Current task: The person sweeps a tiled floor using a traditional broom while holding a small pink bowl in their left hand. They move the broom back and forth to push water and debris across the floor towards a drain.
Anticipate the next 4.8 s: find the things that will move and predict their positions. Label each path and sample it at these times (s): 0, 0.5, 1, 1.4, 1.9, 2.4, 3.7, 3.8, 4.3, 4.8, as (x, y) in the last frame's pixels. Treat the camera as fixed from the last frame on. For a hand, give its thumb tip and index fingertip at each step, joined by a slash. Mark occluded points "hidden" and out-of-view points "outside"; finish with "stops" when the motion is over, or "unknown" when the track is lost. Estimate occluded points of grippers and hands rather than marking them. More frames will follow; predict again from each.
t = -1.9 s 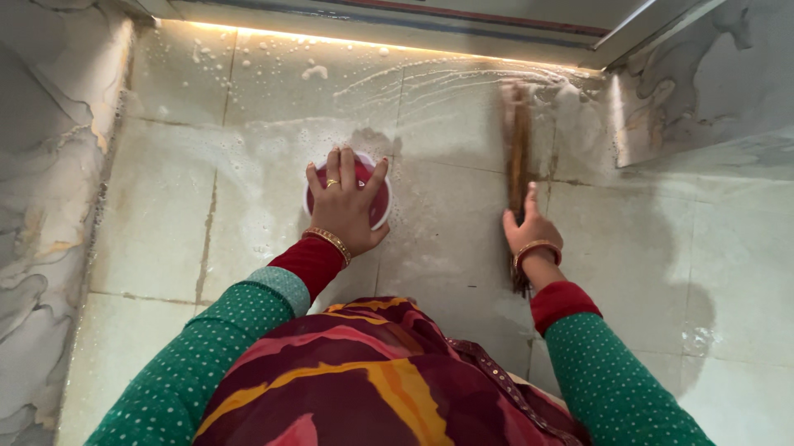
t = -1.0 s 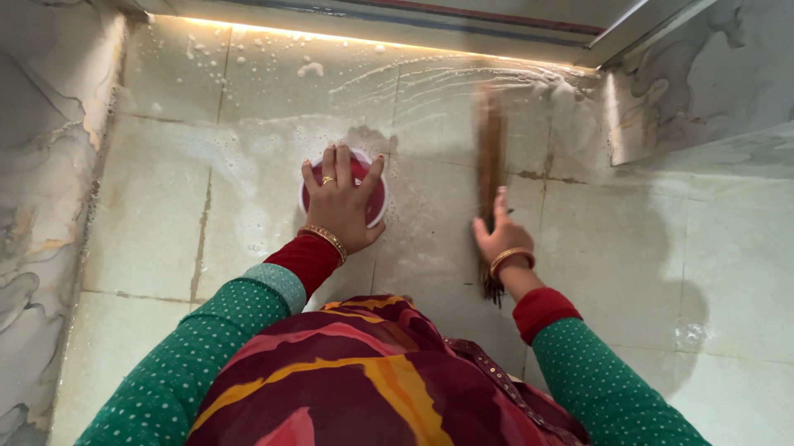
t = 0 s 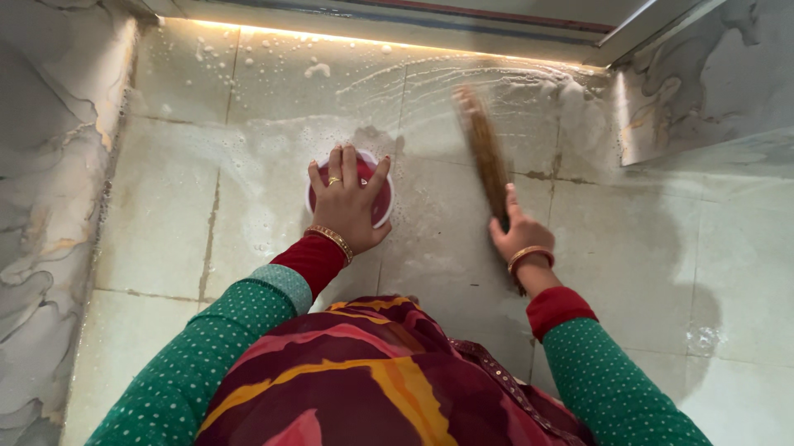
brown stick broom: (493, 183) (470, 191) (504, 186) (528, 185) (482, 192) (461, 200) (470, 197) (487, 191) (468, 197) (488, 188)
right hand: (493, 220)/(512, 183) (477, 233)/(489, 192) (491, 223)/(516, 187) (513, 216)/(542, 187) (489, 229)/(502, 189) (473, 238)/(480, 195) (488, 239)/(493, 196) (492, 230)/(505, 189) (495, 235)/(495, 193) (492, 230)/(506, 190)

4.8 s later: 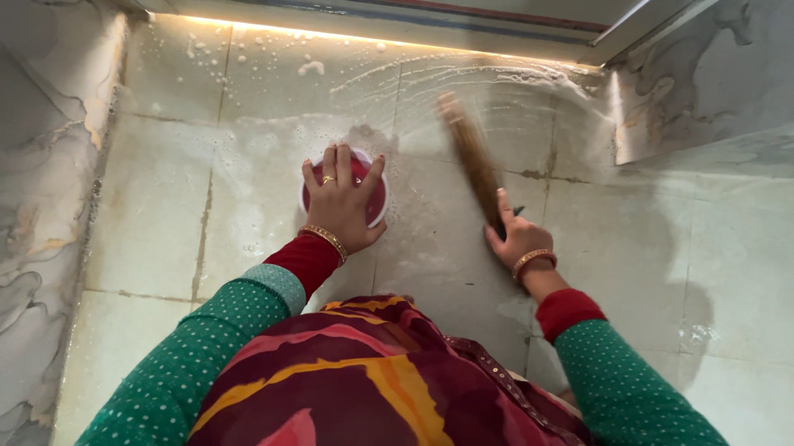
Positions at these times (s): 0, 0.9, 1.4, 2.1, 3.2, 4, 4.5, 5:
brown stick broom: (484, 186) (497, 187) (473, 188) (491, 190) (444, 199) (477, 189) (464, 191) (434, 201)
right hand: (488, 228)/(502, 188) (485, 216)/(512, 185) (477, 226)/(493, 188) (478, 221)/(506, 191) (459, 234)/(465, 194) (464, 223)/(488, 192) (459, 227)/(479, 192) (452, 237)/(455, 197)

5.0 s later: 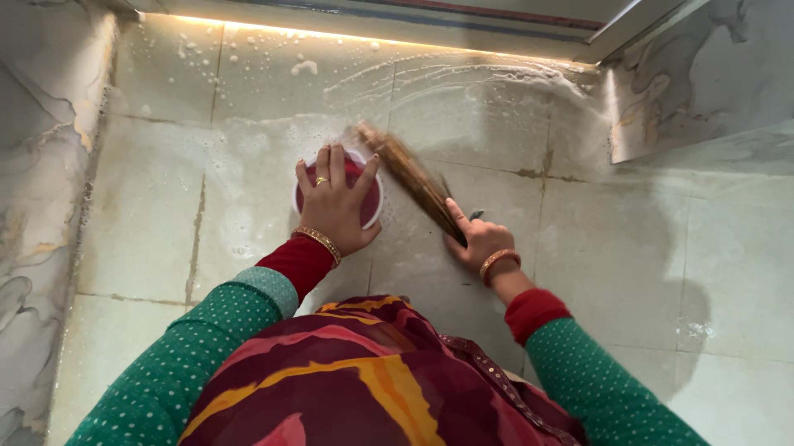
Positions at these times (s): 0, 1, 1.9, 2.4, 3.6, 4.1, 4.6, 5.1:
brown stick broom: (431, 201) (435, 196) (449, 192) (455, 191) (510, 182) (485, 184) (443, 204) (488, 186)
right hand: (448, 237)/(451, 196) (448, 236)/(453, 195) (449, 231)/(464, 190) (450, 229)/(468, 193) (490, 208)/(523, 181) (487, 218)/(503, 180) (466, 241)/(465, 199) (479, 225)/(500, 187)

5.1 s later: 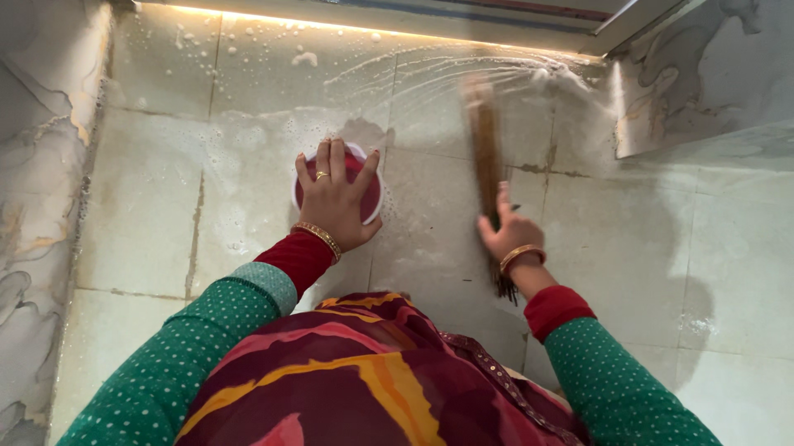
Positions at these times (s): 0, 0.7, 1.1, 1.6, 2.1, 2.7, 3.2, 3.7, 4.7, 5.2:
brown stick broom: (490, 182) (498, 183) (458, 189) (482, 184) (500, 180) (462, 187) (518, 179) (467, 186) (519, 180) (465, 189)
right hand: (481, 221)/(503, 183) (484, 219)/(511, 185) (466, 229)/(478, 187) (473, 222)/(496, 183) (493, 214)/(517, 180) (466, 229)/(479, 189) (503, 215)/(532, 183) (472, 225)/(486, 184) (510, 213)/(536, 183) (466, 231)/(482, 190)

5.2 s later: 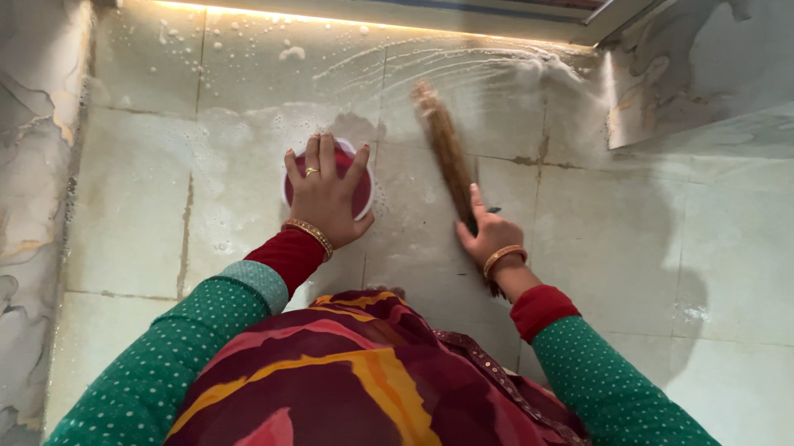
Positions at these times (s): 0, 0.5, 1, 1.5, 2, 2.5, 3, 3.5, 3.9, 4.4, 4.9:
brown stick broom: (458, 183) (501, 173) (464, 181) (435, 191) (483, 179) (525, 168) (455, 180) (437, 187) (526, 169) (446, 186) (464, 181)
right hand: (459, 225)/(475, 183) (489, 208)/(515, 173) (461, 220)/(478, 179) (456, 231)/(459, 188) (471, 214)/(495, 177) (507, 202)/(537, 170) (469, 221)/(476, 178) (448, 229)/(458, 185) (508, 201)/(539, 171) (459, 224)/(466, 181) (458, 224)/(480, 183)

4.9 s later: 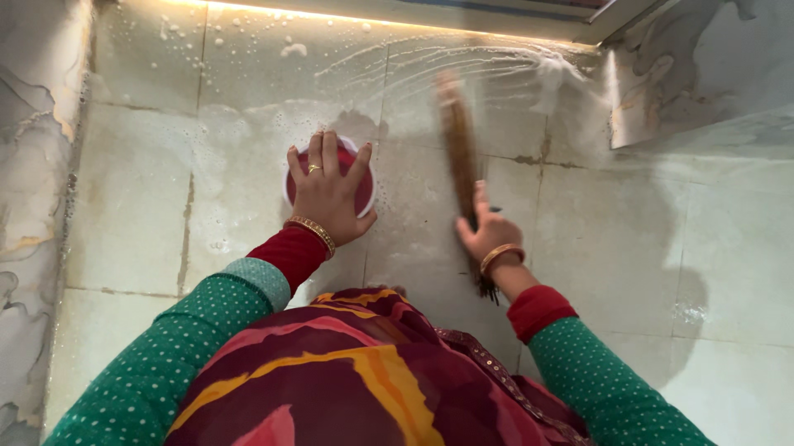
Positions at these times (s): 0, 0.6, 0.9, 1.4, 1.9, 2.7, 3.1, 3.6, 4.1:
brown stick broom: (465, 180) (523, 167) (429, 187) (513, 171) (490, 173) (503, 177) (443, 184) (538, 174) (480, 174)
right hand: (459, 223)/(481, 182) (504, 201)/(538, 172) (444, 231)/(452, 186) (497, 203)/(528, 172) (488, 210)/(509, 172) (488, 208)/(518, 180) (454, 228)/(463, 183) (518, 204)/(553, 179) (486, 213)/(503, 173)

